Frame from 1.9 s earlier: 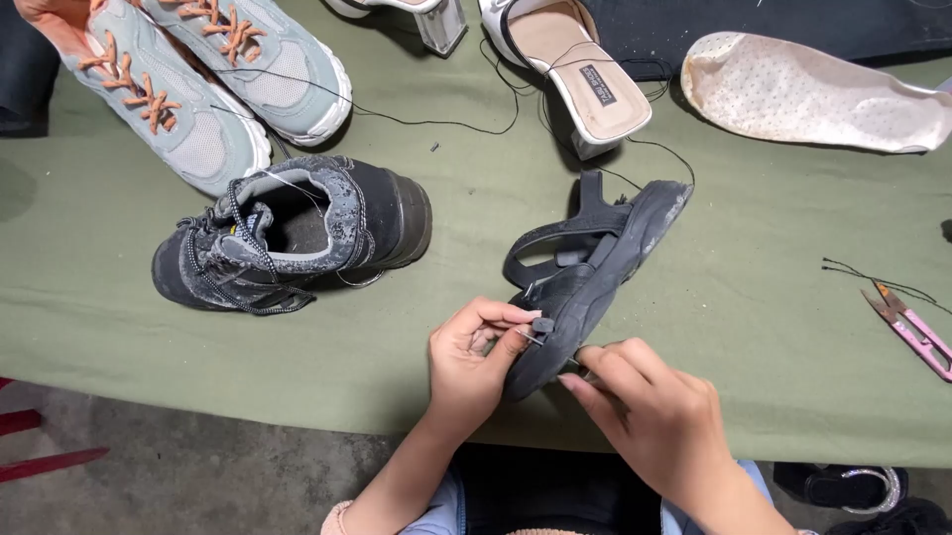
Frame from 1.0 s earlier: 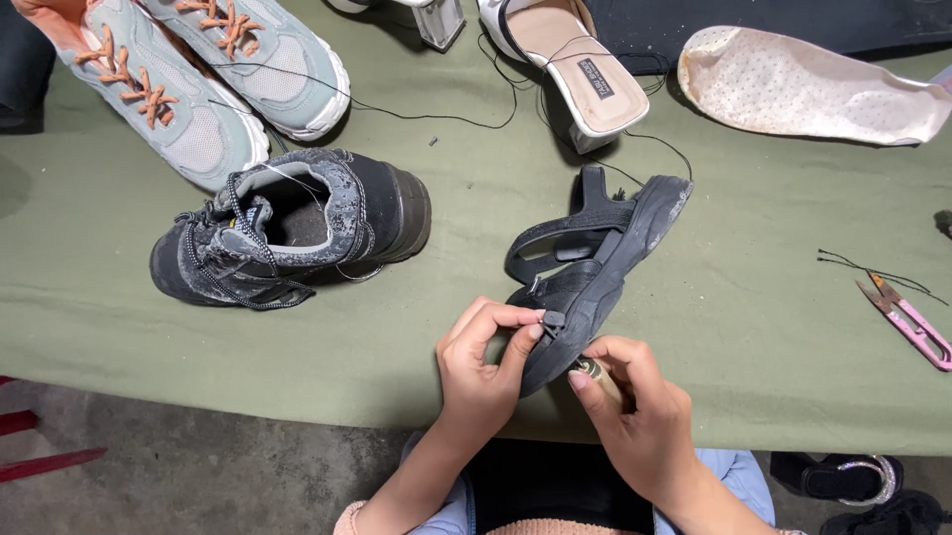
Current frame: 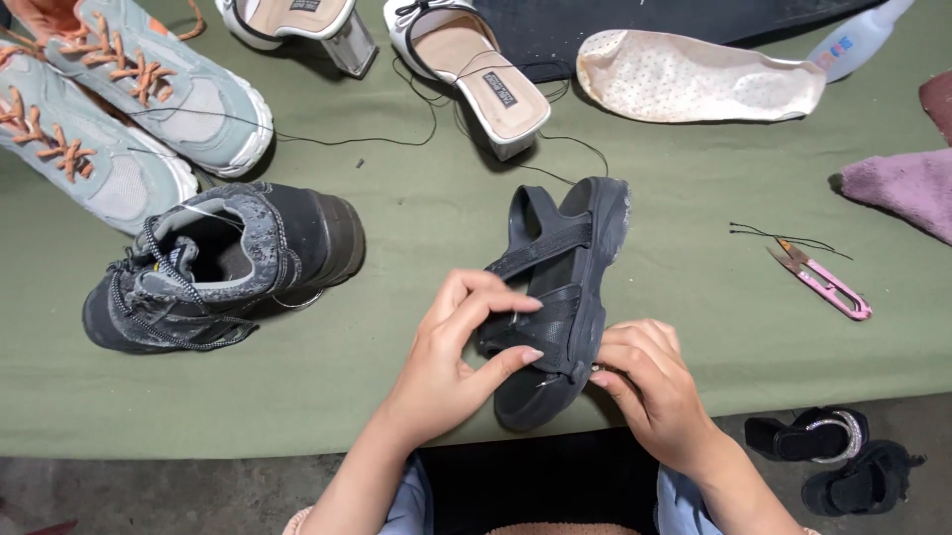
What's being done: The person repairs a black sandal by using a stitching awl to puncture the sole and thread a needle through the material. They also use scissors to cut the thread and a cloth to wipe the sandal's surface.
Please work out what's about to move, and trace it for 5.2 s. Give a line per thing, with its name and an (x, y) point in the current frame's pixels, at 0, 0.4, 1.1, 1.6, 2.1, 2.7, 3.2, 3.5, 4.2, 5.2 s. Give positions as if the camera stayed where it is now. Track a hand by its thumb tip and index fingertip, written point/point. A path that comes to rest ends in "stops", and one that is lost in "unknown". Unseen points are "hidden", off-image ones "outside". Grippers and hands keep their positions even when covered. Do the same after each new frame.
black sandal: (558, 297) (560, 295) (531, 270) (527, 268) (529, 274) (529, 279) (493, 253) (515, 242) (516, 238) (518, 234)
wooden-handled stitching awl: (598, 369) (610, 363) (620, 250) (654, 231) (646, 259) (625, 241) (648, 232) (696, 212) stops
pink thread snips: (823, 279) (823, 279) (823, 279) (823, 279) (823, 279) (823, 279) (823, 279) (805, 257) (679, 295) (663, 278)
left hand: (534, 348)/(534, 308) (562, 363)/(531, 332) (573, 309)/(573, 286) (572, 317)/(570, 315) (575, 334)/(569, 328) (565, 339)/(570, 327) (546, 294)/(542, 294) (567, 265)/(565, 269) (580, 261)/(575, 259) (576, 259)/(576, 255)
right hand: (599, 375)/(589, 360) (602, 368)/(598, 357) (627, 314)/(612, 286) (630, 291)/(609, 283) (628, 301)/(605, 295) (603, 298)/(589, 290) (651, 245)/(645, 214) (801, 268)/(824, 238) (636, 285)/(643, 279) (651, 275)/(646, 293)

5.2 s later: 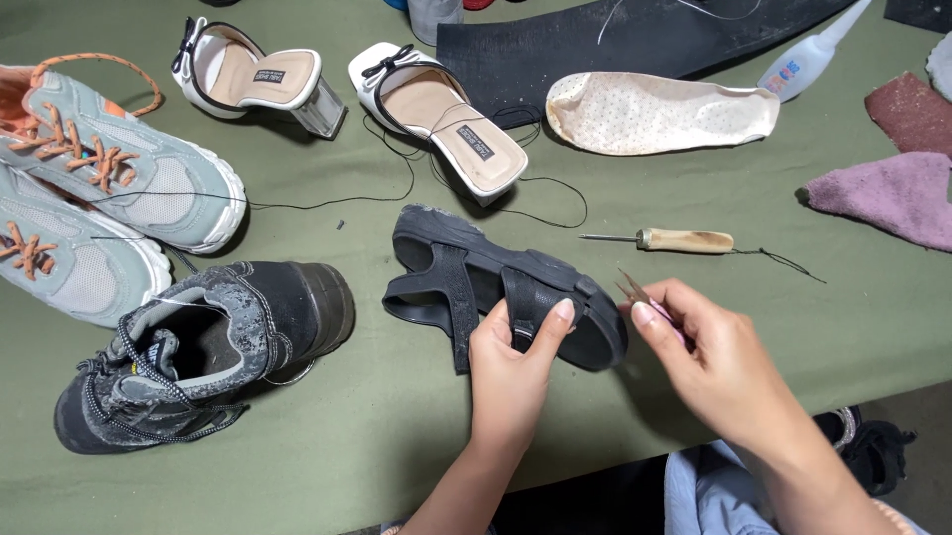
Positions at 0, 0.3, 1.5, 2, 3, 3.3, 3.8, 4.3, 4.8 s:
pink thread snips: (652, 309) (644, 327) (626, 316) (629, 326) (633, 329) (634, 336) (691, 286) (718, 283) (737, 286)
left hand: (567, 306)/(566, 300) (566, 305)/(565, 303) (572, 317)/(568, 306) (572, 322)/(571, 309) (590, 338)/(577, 335) (582, 336)/(577, 324) (554, 330)/(551, 314) (556, 330)/(554, 323) (559, 328)/(561, 322)
right hand: (640, 311)/(638, 328) (616, 325)/(652, 353) (598, 323)/(641, 344) (601, 330)/(642, 356) (607, 336)/(660, 356) (612, 344)/(650, 365) (693, 298)/(714, 336) (687, 304)/(704, 267) (589, 356)/(588, 313)

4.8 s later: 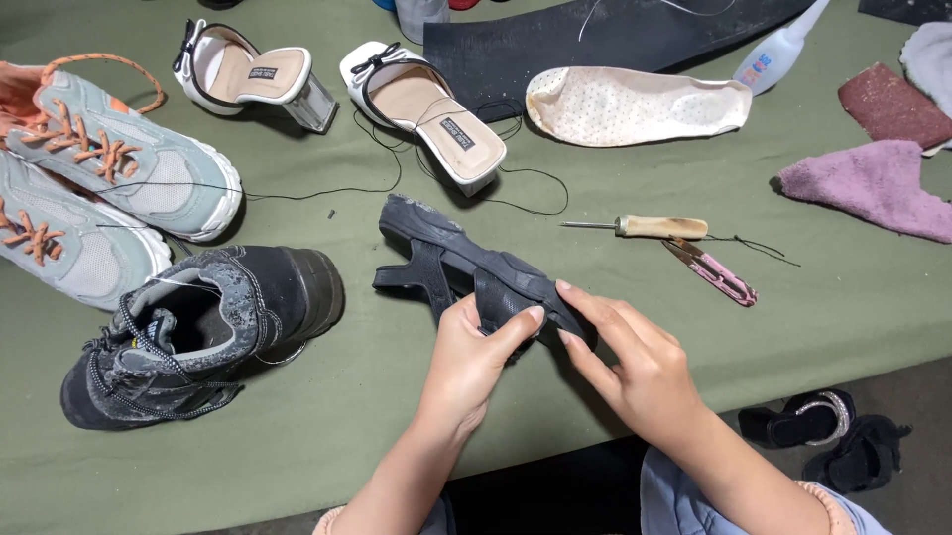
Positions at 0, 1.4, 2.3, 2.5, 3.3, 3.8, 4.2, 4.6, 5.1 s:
black sandal: (479, 273) (477, 272) (444, 301) (447, 305) (475, 278) (474, 285) (462, 297) stops
left hand: (539, 310)/(541, 303) (529, 313)/(537, 303) (506, 350)/(497, 309) (503, 338)/(496, 303) (514, 317)/(512, 287) (521, 319)/(516, 314) (509, 333)/(506, 320) (505, 329)/(501, 325) (508, 329)/(501, 317)
right hand: (566, 335)/(564, 293) (552, 350)/(566, 301) outside outside (851, 1)/(856, 2) (858, 409)/(834, 364) (554, 373)/(546, 304) (550, 361)/(548, 308) (551, 353)/(540, 311)

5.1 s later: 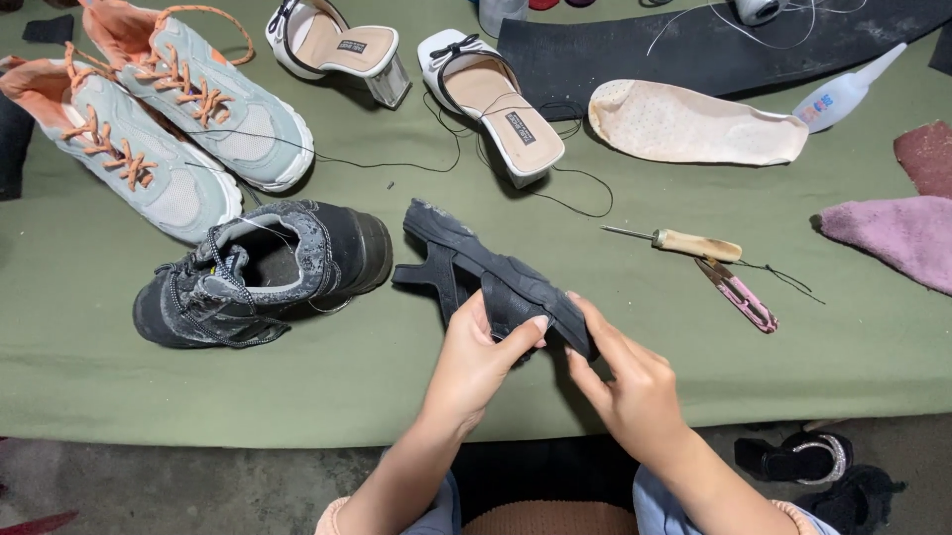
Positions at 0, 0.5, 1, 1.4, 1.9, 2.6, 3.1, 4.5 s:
black sandal: (494, 279) (510, 273) (506, 274) (506, 274) (506, 274) (506, 274) (506, 274) (542, 265)
white heeled mule with black bow: (494, 106) (494, 106) (494, 106) (494, 106) (494, 106) (489, 98) (453, 45) (478, 65)
left hand: (543, 317)/(538, 305) (541, 331)/(488, 275) (395, 341)/(405, 365) (727, 505)/(737, 390) (318, 306)/(273, 265) (316, 294)/(273, 257) (477, 308)/(457, 276) (542, 304)/(530, 290)
right hand: (578, 347)/(575, 306) (582, 339)/(596, 288) (630, 322)/(631, 288) (811, 331)/(691, 269) (597, 341)/(615, 354) (506, 175)/(534, 85) (479, 103)/(489, 51) (572, 332)/(573, 279)

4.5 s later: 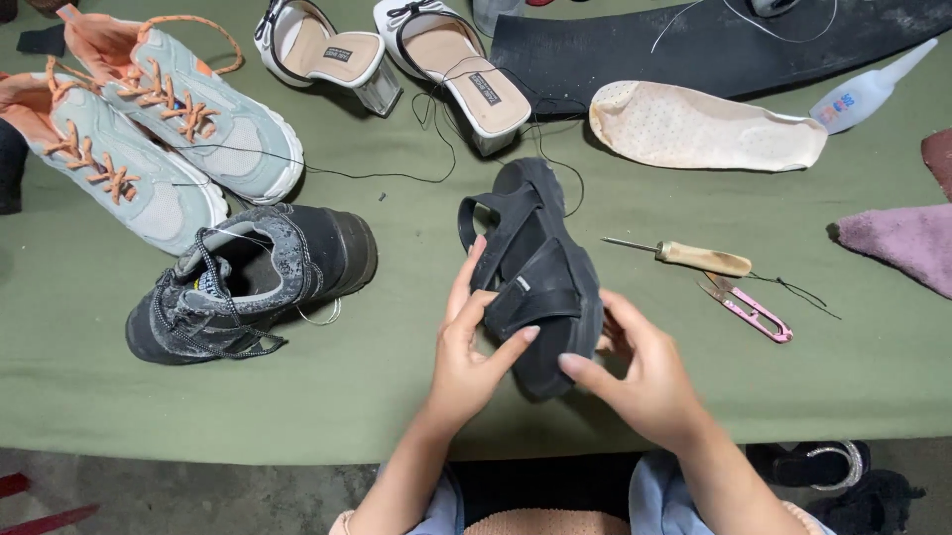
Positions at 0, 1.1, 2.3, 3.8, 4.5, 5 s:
black sandal: (535, 279) (518, 276) (515, 254) (510, 253) (508, 250) (515, 262)
wooden-handled stitching awl: (693, 257) (693, 257) (699, 256) hidden hidden (831, 259)
purple cloth: (901, 242) (901, 242) (901, 242) (901, 242) (947, 164) outside
left hand: (531, 327)/(520, 311) (527, 325)/(544, 321) (495, 327)/(482, 294) (505, 321)/(457, 261) (505, 323)/(462, 264) (509, 329)/(450, 266)
right hand: (563, 355)/(565, 298) (564, 361)/(569, 299) (714, 278)/(733, 262) unknown

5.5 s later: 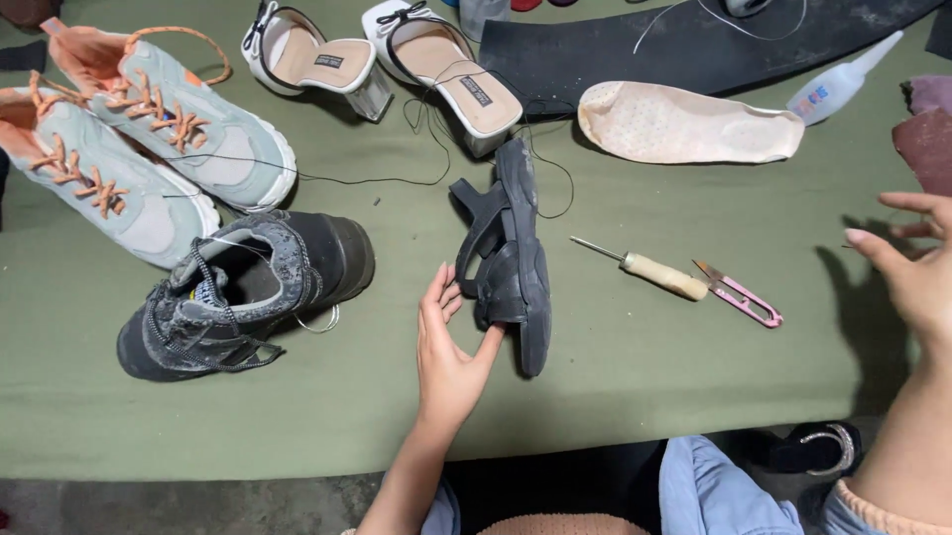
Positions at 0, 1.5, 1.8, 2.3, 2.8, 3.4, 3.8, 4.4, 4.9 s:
black sandal: (509, 256) (510, 254) (503, 256) (451, 260) (437, 269) (440, 263) (350, 254) (383, 265) (402, 268)
wooden-handled stitching awl: (654, 272) (641, 268) (695, 143) (682, 173) (682, 173) (786, 125) (805, 142) stops
pink thread snips: (741, 296) (741, 296) (741, 296) (733, 290) (679, 190) (781, 143) (768, 161) stops
left hand: (498, 322)/(443, 271) (491, 317)/(439, 255) (491, 311)/(451, 252) (417, 324)/(387, 259) (411, 330)/(370, 275) (419, 322)/(372, 275) (337, 324)/(294, 289) (360, 346)/(290, 287) (372, 337)/(320, 284)
right hand: (843, 238)/(875, 203) (673, 294)/(679, 256) (712, 170)/(724, 159) (737, 315)/(746, 282) (689, 216)/(713, 187) (781, 158)/(821, 112) (505, 363)/(502, 308) (568, 319)/(578, 265) (455, 318)/(451, 262)

